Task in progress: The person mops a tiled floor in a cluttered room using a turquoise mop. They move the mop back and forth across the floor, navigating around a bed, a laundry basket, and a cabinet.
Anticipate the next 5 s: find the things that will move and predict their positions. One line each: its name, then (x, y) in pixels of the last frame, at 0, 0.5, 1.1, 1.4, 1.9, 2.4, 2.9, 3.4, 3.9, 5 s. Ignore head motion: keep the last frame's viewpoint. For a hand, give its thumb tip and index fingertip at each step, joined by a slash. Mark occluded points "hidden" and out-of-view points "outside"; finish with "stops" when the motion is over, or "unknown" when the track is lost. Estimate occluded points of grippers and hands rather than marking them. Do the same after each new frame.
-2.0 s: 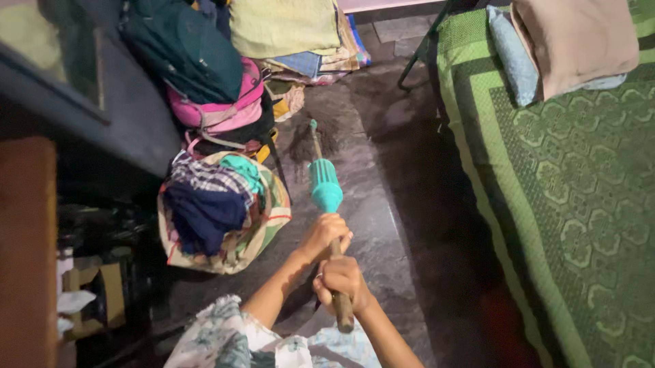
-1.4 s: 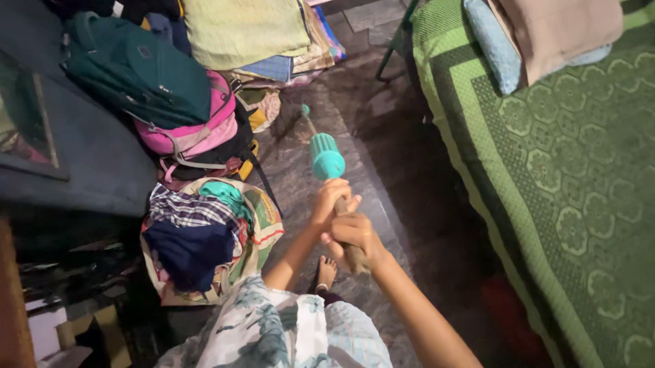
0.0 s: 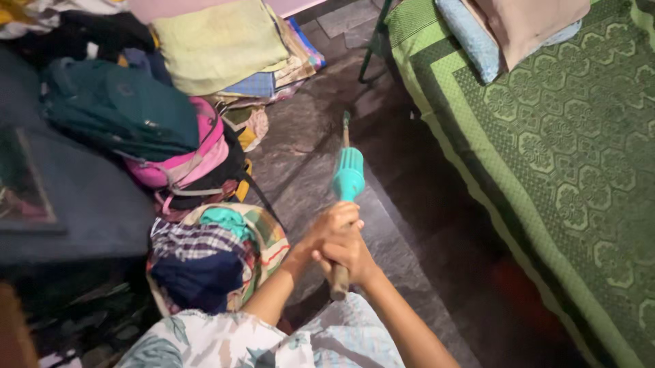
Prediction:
turquoise mop with wooden handle: (349, 174) (372, 117) (338, 292) (322, 335) (391, 293) (453, 218) (425, 321) outside outside outside
left hand: (361, 225)/(353, 223) (381, 173)/(370, 170) (360, 358)/(333, 345) outside (395, 350)/(372, 343) (456, 271)/(443, 266) outside outside outside outside
right hand: (317, 254)/(332, 258) (344, 197)/(352, 194) outside outside outside (422, 291)/(437, 300) outside outside outside outside

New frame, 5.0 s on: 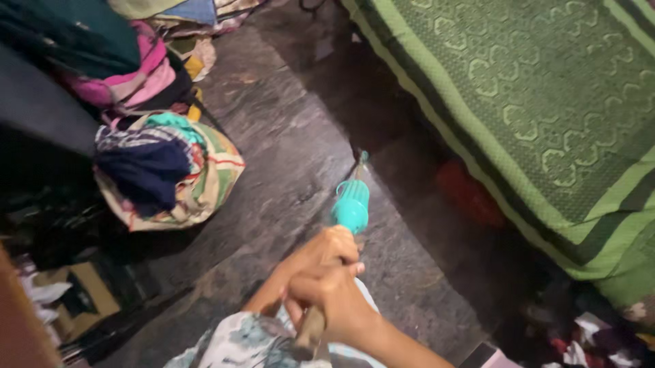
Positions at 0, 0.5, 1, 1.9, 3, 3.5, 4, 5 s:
turquoise mop with wooden handle: (351, 205) (307, 279) (373, 244) (409, 207) (202, 339) (253, 284) (311, 247) outside
left hand: (359, 272)/(340, 266) (330, 321)/(317, 312) (371, 262)/(361, 251) (391, 237)/(384, 233) outside (315, 308)/(294, 321) (376, 253)/(361, 266) outside
right hand: (293, 310)/(301, 305) outside (280, 329)/(320, 341) (328, 255)/(345, 259) outside outside (393, 313)/(405, 321) outside

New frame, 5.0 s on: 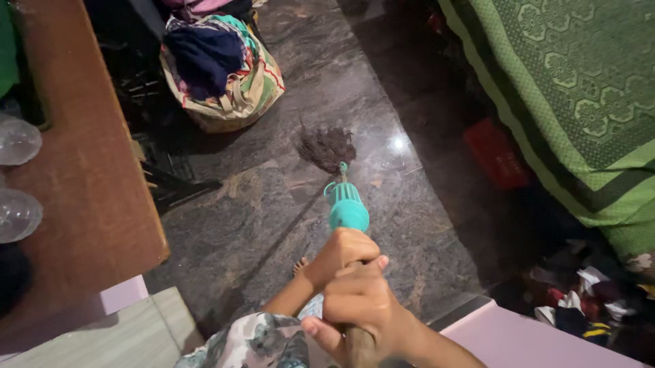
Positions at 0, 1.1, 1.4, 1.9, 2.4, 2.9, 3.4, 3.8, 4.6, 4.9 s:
turquoise mop with wooden handle: (348, 209) (389, 90) (385, 99) (359, 163) (310, 220) (328, 197) (411, 133) (434, 108) (366, 204) (368, 193)
left hand: (388, 260)/(358, 262) (403, 139)/(388, 138) (392, 158)/(383, 150) (370, 222)/(357, 214) (334, 274)/(317, 264) (332, 249)/(317, 243) (404, 206)/(412, 184) (434, 155)/(426, 146) (374, 268)/(358, 254) (367, 259)/(354, 246)
right hand: (308, 321)/(349, 327) (353, 175)/(369, 177) (346, 182)/(365, 184) (300, 285)/(305, 271) (222, 358)/(247, 351) (232, 317)/(257, 319) (346, 220)/(365, 226) (408, 167)/(427, 178) (284, 324)/(320, 316) (281, 314)/(300, 306)

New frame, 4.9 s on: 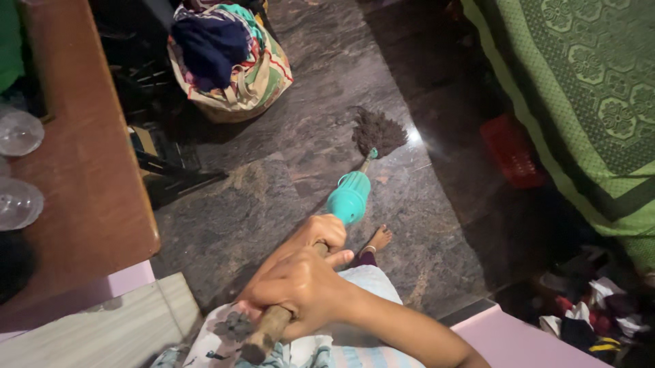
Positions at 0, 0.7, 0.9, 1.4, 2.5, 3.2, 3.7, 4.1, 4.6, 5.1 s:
turquoise mop with wooden handle: (349, 197) (460, 125) (465, 121) (413, 184) (448, 147) (482, 147) (401, 268) (388, 277) (505, 268) (546, 266)
left hand: (346, 264)/(332, 250) (461, 178)/(447, 167) (464, 175)/(441, 166) (398, 244)/(390, 226) (422, 216)/(424, 202) (459, 207)/(439, 191) (366, 333)/(377, 316) (365, 324)/(364, 314) (477, 318)/(475, 307) (521, 315)/(507, 302)
right hand: (251, 316)/(272, 310) (407, 201)/(429, 207) (429, 186)/(450, 192) (317, 271)/(321, 266) (360, 210)/(379, 219) (434, 192)/(448, 211) (295, 323)/(329, 342) (279, 326)/(301, 339) (419, 320)/(446, 349) (548, 328)/(560, 358)

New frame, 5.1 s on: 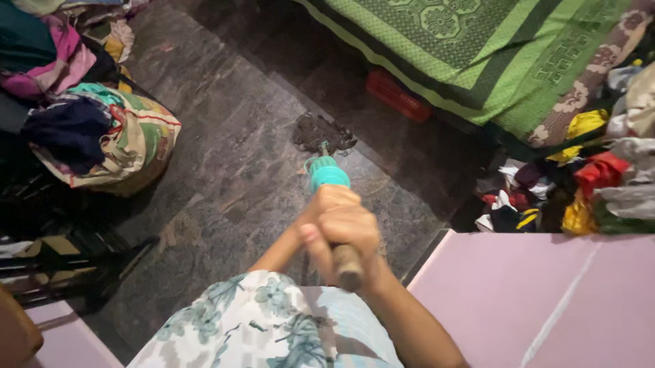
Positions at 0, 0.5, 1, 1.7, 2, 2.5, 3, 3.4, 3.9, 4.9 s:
turquoise mop with wooden handle: (329, 176) (300, 259) (255, 321) (306, 176) (314, 144) (236, 244) (189, 312) (247, 247) (313, 153) (254, 287)
left hand: (359, 228)/(345, 223) (335, 315)/(320, 307) outside (337, 234)/(334, 227) (338, 195)/(336, 190) (255, 300)/(250, 290) (222, 354)/(206, 339) (269, 279)/(270, 275) (327, 192)/(335, 179) (286, 316)/(292, 305)
right hand: (307, 228)/(333, 248) (270, 349)/outside outside (288, 243)/(306, 255) (298, 202)/(315, 213) (166, 337)/(194, 343) outside outside (289, 231)/(311, 247) outside

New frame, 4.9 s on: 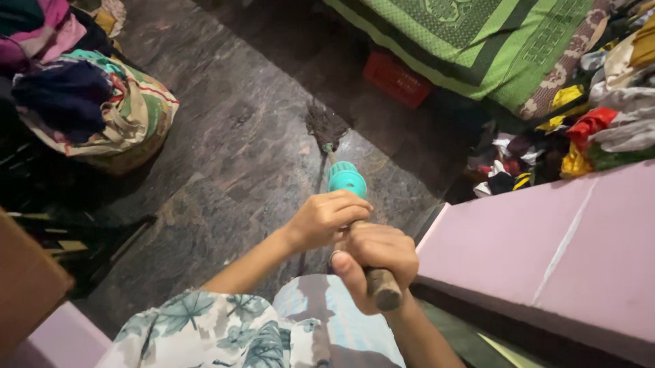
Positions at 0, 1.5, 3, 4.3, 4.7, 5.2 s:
turquoise mop with wooden handle: (346, 180) (383, 122) (462, 149) (338, 245) (376, 214) (490, 149)
left hand: (354, 227)/(364, 213) (392, 168)/(373, 171) (448, 188)/(445, 178) (308, 268)/(297, 260) (344, 238)/(323, 235) (469, 189)/(467, 174)
right hand: (340, 254)/(358, 270) (346, 180)/(366, 192) (394, 192)/(413, 209) (167, 300)/(201, 303) (240, 260)/(260, 258) (423, 184)/(440, 196)

